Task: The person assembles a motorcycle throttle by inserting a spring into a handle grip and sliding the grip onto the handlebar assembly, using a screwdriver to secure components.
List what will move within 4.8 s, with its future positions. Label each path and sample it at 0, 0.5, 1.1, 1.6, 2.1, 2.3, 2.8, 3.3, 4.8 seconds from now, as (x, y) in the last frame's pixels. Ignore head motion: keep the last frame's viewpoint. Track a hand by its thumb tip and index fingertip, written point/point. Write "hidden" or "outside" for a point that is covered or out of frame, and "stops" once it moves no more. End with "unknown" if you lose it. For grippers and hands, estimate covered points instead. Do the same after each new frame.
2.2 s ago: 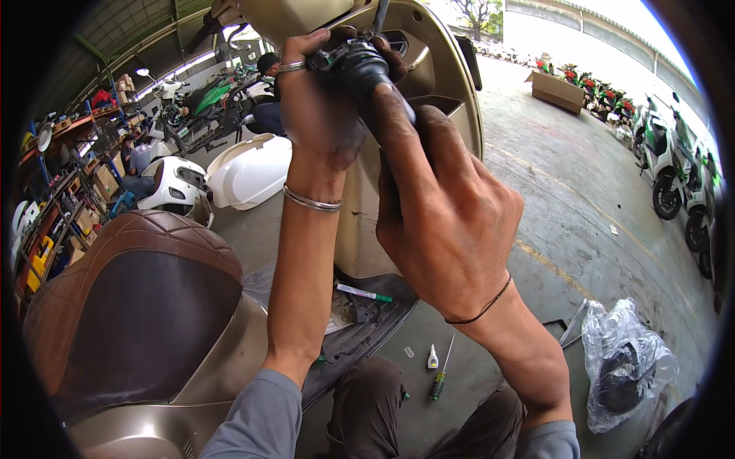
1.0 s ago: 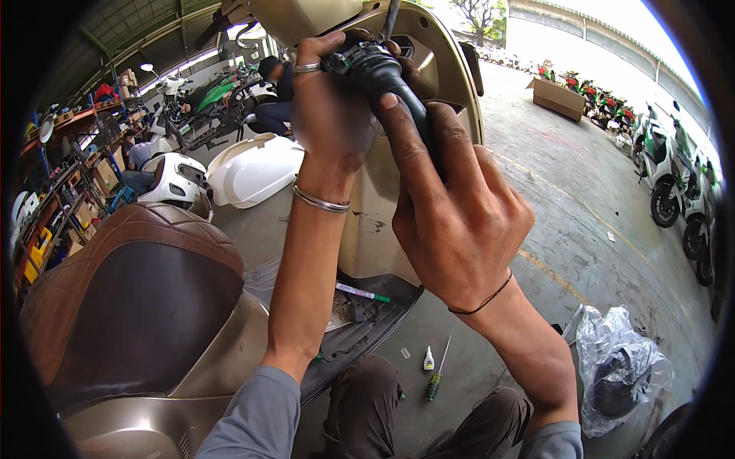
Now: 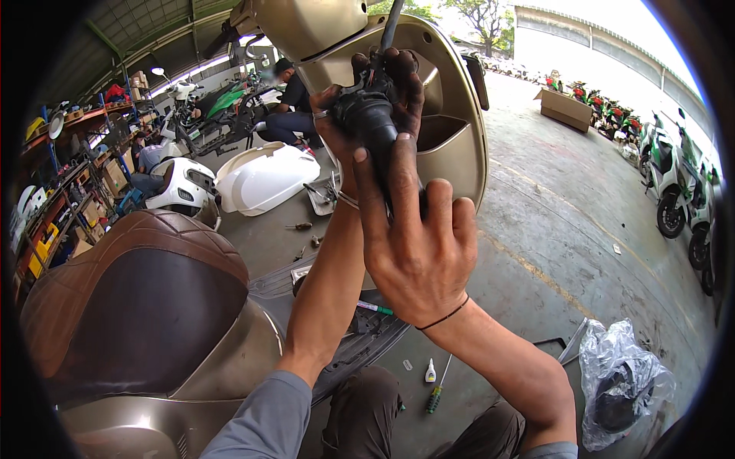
black throttle grip: (380, 149) (364, 135) (372, 133) (376, 134) (379, 127) (401, 139) (410, 145) (414, 147) (416, 154)
black throttle switch housing with cable: (362, 98) (351, 100) (358, 95) (359, 88) (356, 82) (361, 82) (370, 83) (367, 85) (373, 82)
left hand: (321, 86)/(353, 54) (320, 83)/(356, 58) (322, 82)/(355, 62) (324, 78)/(364, 63) (323, 73)/(361, 56) (327, 70)/(372, 57) (337, 62)/(375, 51) stops
right hand: (387, 210)/(380, 156) (357, 210)/(374, 170) (373, 216)/(391, 166) (388, 204)/(372, 156) (423, 217)/(384, 136) (428, 208)/(386, 134) (434, 207)/(408, 131) (445, 210)/(407, 127) (410, 175)/(412, 119)

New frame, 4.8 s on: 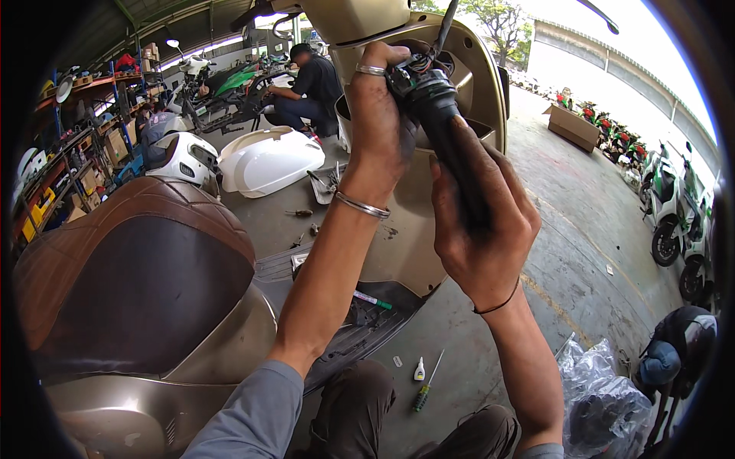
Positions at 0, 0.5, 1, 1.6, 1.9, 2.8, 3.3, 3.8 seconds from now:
left hand: (386, 48)/(421, 50) (396, 50)/(428, 55) (401, 51)/(434, 55) (400, 51)/(438, 57) (399, 50)/(433, 53) (399, 50)/(430, 55) (401, 55)/(435, 55) (402, 51)/(437, 53)
right hand: (448, 172)/(463, 120) (449, 173)/(461, 124) (447, 170)/(456, 120) (448, 167)/(471, 122) (444, 170)/(473, 115) (442, 168)/(445, 145) (441, 173)/(471, 132) (450, 161)/(461, 140)

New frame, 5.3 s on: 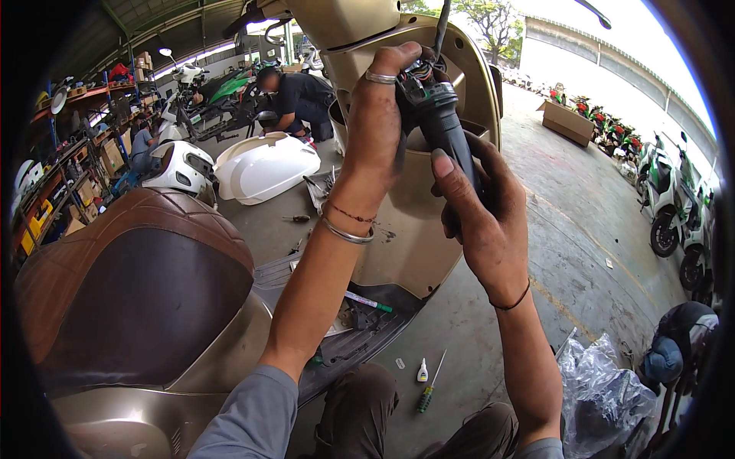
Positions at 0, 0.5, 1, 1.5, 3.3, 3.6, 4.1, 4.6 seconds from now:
black throttle grip: (452, 147) (453, 149) (450, 146) (458, 130) (411, 162) (430, 157) (447, 165) (455, 158)
black throttle switch housing with cable: (423, 85) (426, 84) (429, 96) (432, 74) (425, 89) (406, 95) (411, 122) (429, 96)
screwdriver with yellow-green and black handle: (430, 388) (430, 388) (430, 388) (430, 388) (418, 396) (465, 350) (503, 304) (474, 313)
left hand: (397, 46)/(428, 59) (401, 47)/(432, 59) (411, 57)/(431, 66) (408, 34)/(433, 51) (418, 63)/(440, 81) (356, 59)/(423, 84) (377, 105)/(409, 110) (460, 97)/(443, 93)
right hand: (440, 160)/(448, 145) (442, 158)/(449, 143) (443, 159)/(449, 141) (450, 143)/(442, 141) (414, 398)/(425, 399) (461, 355)/(463, 353) (486, 307)/(490, 314) (464, 299)/(464, 308)

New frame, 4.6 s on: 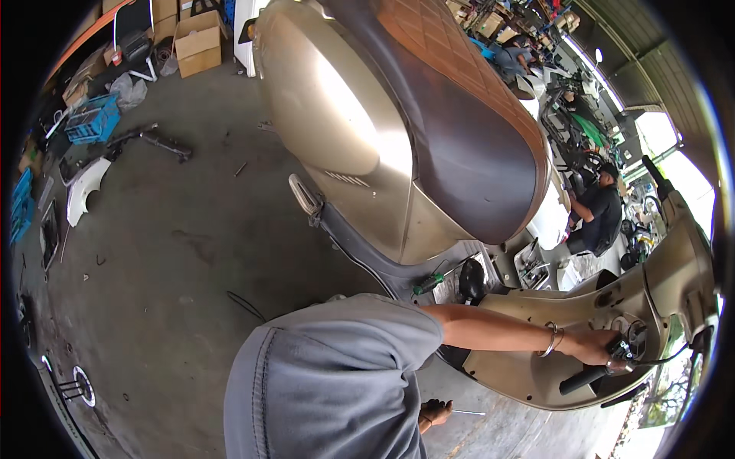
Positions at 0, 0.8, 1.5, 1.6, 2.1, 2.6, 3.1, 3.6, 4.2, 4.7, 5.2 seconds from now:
black throttle grip: (582, 379) (585, 358) (585, 348) (584, 348) (589, 343) (586, 334) (588, 336) (591, 324) (586, 327) (586, 324) (590, 319)
black throttle switch housing with cable: (620, 353) (621, 339) (625, 332) (625, 332) (630, 331) (630, 327) (634, 321) (636, 317) (633, 323) (634, 321) (638, 318)
screwdriver with yellow-green and black handle: (448, 411) (498, 445) (533, 415) (537, 415) (559, 428) (584, 438) (589, 416) (563, 444) (590, 426) (588, 439) (594, 428)
left hand: (620, 374)/(622, 362) (645, 296)/(637, 342) (655, 304)/(649, 339) (654, 306)/(646, 342) (658, 294)/(653, 333) (656, 298)/(644, 336) (657, 296)/(643, 331) (660, 276)/(656, 326) (648, 290)/(648, 326) (656, 299)/(645, 339) (660, 297)/(649, 329)
right hand: (449, 401)/(441, 402) (489, 452)/(502, 451) (519, 424)/(528, 409) (520, 423)/(529, 408) (536, 436)/(541, 419) (560, 452)/(557, 434) (549, 424)/(553, 407) (528, 450)/(535, 443) (538, 432)/(554, 421) (554, 447)/(566, 435) (553, 433)/(567, 422)

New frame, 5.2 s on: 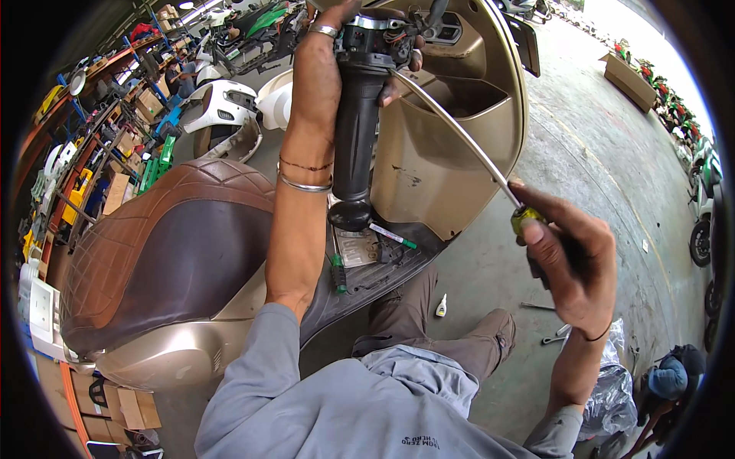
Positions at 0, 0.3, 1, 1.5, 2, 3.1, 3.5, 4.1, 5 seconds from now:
black throttle grip: (355, 135) (348, 129) (338, 139) (368, 150) (454, 174) (466, 162) (462, 156) (460, 161) (455, 158)
black throttle switch housing with cable: (371, 39) (371, 36) (357, 46) (370, 56) (424, 73) (432, 64) (429, 62) stops
screwdriver with yellow-green and black handle: (521, 210) (572, 159) (573, 163) (468, 299) (442, 318) stops
left hand: outside/(395, 14) outside/(394, 15) (329, 15)/(374, 21) (335, 25)/(403, 26) (360, 35)/(422, 31) (369, 5)/(426, 11) (357, 17)/(414, 25) (366, 18)/(414, 23) (368, 17)/(412, 28)
right hand: (522, 230)/(516, 191) (578, 173)/(558, 140) (571, 194)/(564, 147) (459, 297)/(465, 300) (465, 256)/(465, 251) (445, 187)/(491, 138) (444, 183)/(484, 136) (452, 186)/(471, 152) (436, 183)/(486, 133)

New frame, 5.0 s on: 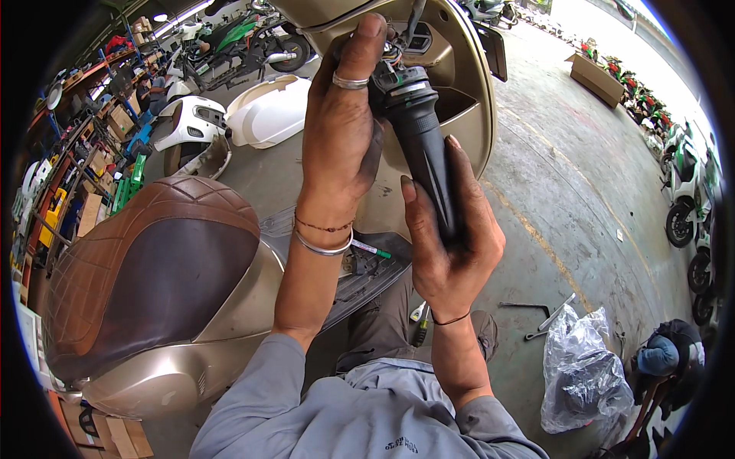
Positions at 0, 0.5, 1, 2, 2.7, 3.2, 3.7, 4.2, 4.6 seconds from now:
black throttle grip: (430, 164) (430, 171) (424, 174) (410, 179) (424, 187) (428, 198) (452, 208) (445, 211) (428, 213)
black throttle switch housing with cable: (397, 72) (397, 75) (388, 72) (374, 72) (384, 72) (379, 68) (378, 67) (370, 60) (386, 73)
metal coil spring: hidden hidden hidden hidden hidden (401, 111) (406, 146) (406, 144) (408, 151)
left hand: (344, 27)/(386, 38) (332, 29)/(372, 28) (336, 31)/(387, 32) (320, 38)/(385, 42) (322, 29)/(389, 36) (310, 30)/(388, 35) (306, 39)/(369, 30) (297, 40)/(364, 27) (324, 48)/(391, 45)
right hand: (412, 190)/(459, 138) (419, 196)/(446, 159) (419, 193)/(422, 159) (415, 193)/(414, 156) (466, 181)/(411, 159) (454, 185)/(407, 167) (454, 218)/(455, 173) (449, 222)/(447, 171) (417, 231)/(422, 145)

